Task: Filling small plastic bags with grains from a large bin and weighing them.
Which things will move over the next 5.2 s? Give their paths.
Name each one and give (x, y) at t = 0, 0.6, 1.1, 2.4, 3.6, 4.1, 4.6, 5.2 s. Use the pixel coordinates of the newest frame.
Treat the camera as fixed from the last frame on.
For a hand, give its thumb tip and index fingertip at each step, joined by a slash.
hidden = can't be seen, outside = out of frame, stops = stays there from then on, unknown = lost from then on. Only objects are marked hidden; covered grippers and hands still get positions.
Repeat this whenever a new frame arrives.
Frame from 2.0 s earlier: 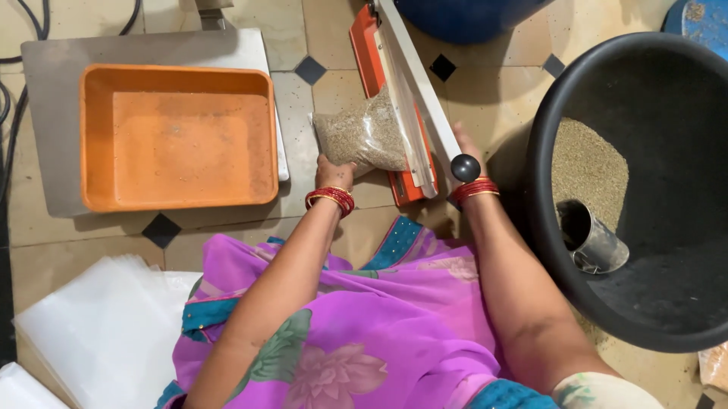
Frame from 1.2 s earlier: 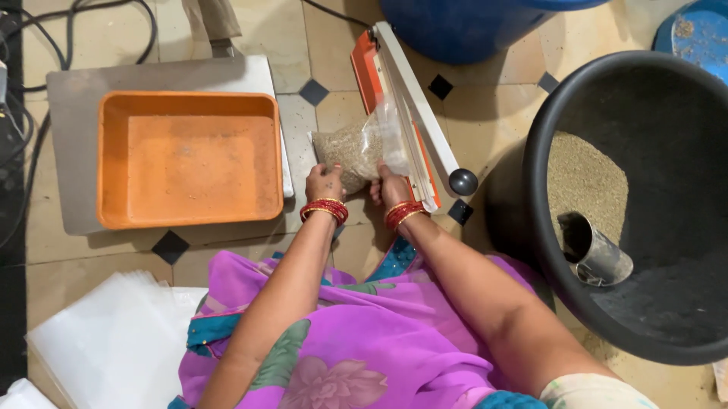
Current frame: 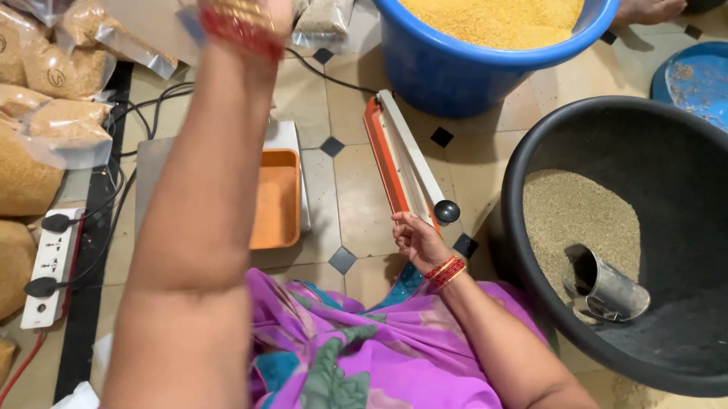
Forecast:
open clear plastic bag: hidden hidden (170, 330) (344, 275) (304, 223) (325, 225) (333, 235) (362, 254)
steel mug with handle: (606, 285) (606, 285) (606, 285) (606, 285) (562, 254) (609, 221) (595, 234) (639, 268)
large black plastic tub: (626, 244) (626, 244) (626, 244) (626, 244) (626, 244) (626, 244) (626, 244) (622, 265)
right hand: (407, 217)/(395, 219) (379, 228)/(376, 226) (381, 235)/(382, 233) (376, 256)/(375, 253) (505, 267)/(524, 269) (540, 244)/(546, 242) (538, 232)/(548, 226) (582, 255)/(589, 256)

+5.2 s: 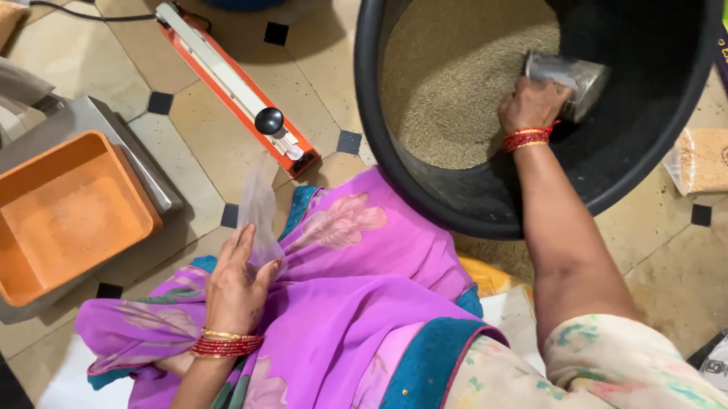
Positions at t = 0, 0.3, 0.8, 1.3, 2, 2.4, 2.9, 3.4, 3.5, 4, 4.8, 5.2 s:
open clear plastic bag: (259, 216) (259, 213) (249, 204) (226, 207) (254, 181) (239, 205) (250, 210) (162, 193) (143, 174) (133, 174) (119, 197) (121, 192)
steel mug with handle: (565, 85) (568, 120) (487, 149) (467, 92) (463, 76) (271, 225) (237, 190) (538, 17) (548, 62) (493, 114) (438, 8) (87, 155)
large black plastic tub: (535, 97) (564, 102) (548, 104) (533, 86) (493, 83) stops
left hand: (275, 263)/(248, 224) (279, 267)/(255, 227) (277, 263)/(256, 229) (233, 265)/(236, 225) (251, 214)/(257, 187) (272, 218)/(265, 177) (262, 214)/(215, 171) (94, 167)/(58, 108) (51, 150)/(42, 118) (103, 195)/(32, 133) (175, 194)/(176, 192) (188, 182)/(191, 188)
right hand: (511, 96)/(519, 94) (515, 125)/(521, 127) (478, 135)/(479, 136) (516, 71)/(524, 78) (579, 35)/(565, 51) (298, 214)/(308, 200) (240, 235)/(254, 212) (556, 9)/(557, 15) (551, 46)/(561, 39) (480, 80)/(480, 86) outside/(528, 5) (100, 184)/(86, 156)

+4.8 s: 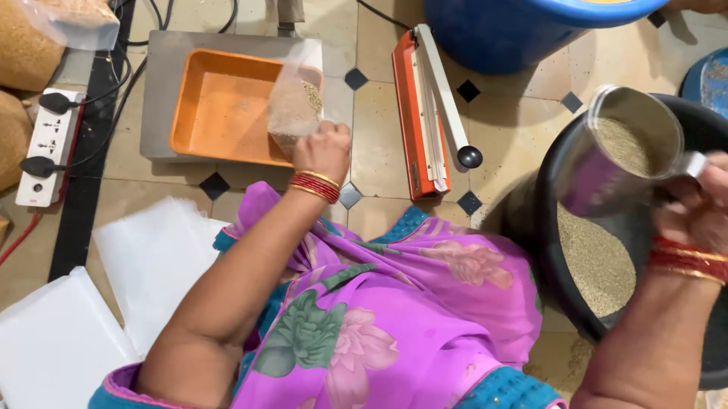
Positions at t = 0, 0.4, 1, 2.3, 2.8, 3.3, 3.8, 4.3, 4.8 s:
steel mug with handle: (620, 153) (357, 74) (396, 97) (629, 180) (346, 65) (483, 112) (588, 265) stops
left hand: (336, 136)/(335, 135) (351, 135)/(346, 141) (373, 197)/(383, 176) (363, 232)/(359, 225) (367, 229)/(366, 221) (364, 224)/(360, 216) (360, 224)/(355, 216) stops
right hand: (703, 177)/(700, 196) (360, 99)/(371, 76) (503, 79)/(509, 78) (688, 191)/(699, 194) (358, 83)/(376, 63) (599, 100)/(595, 101) (593, 257)/(602, 260) (523, 210)/(522, 204) (599, 156)/(605, 164)

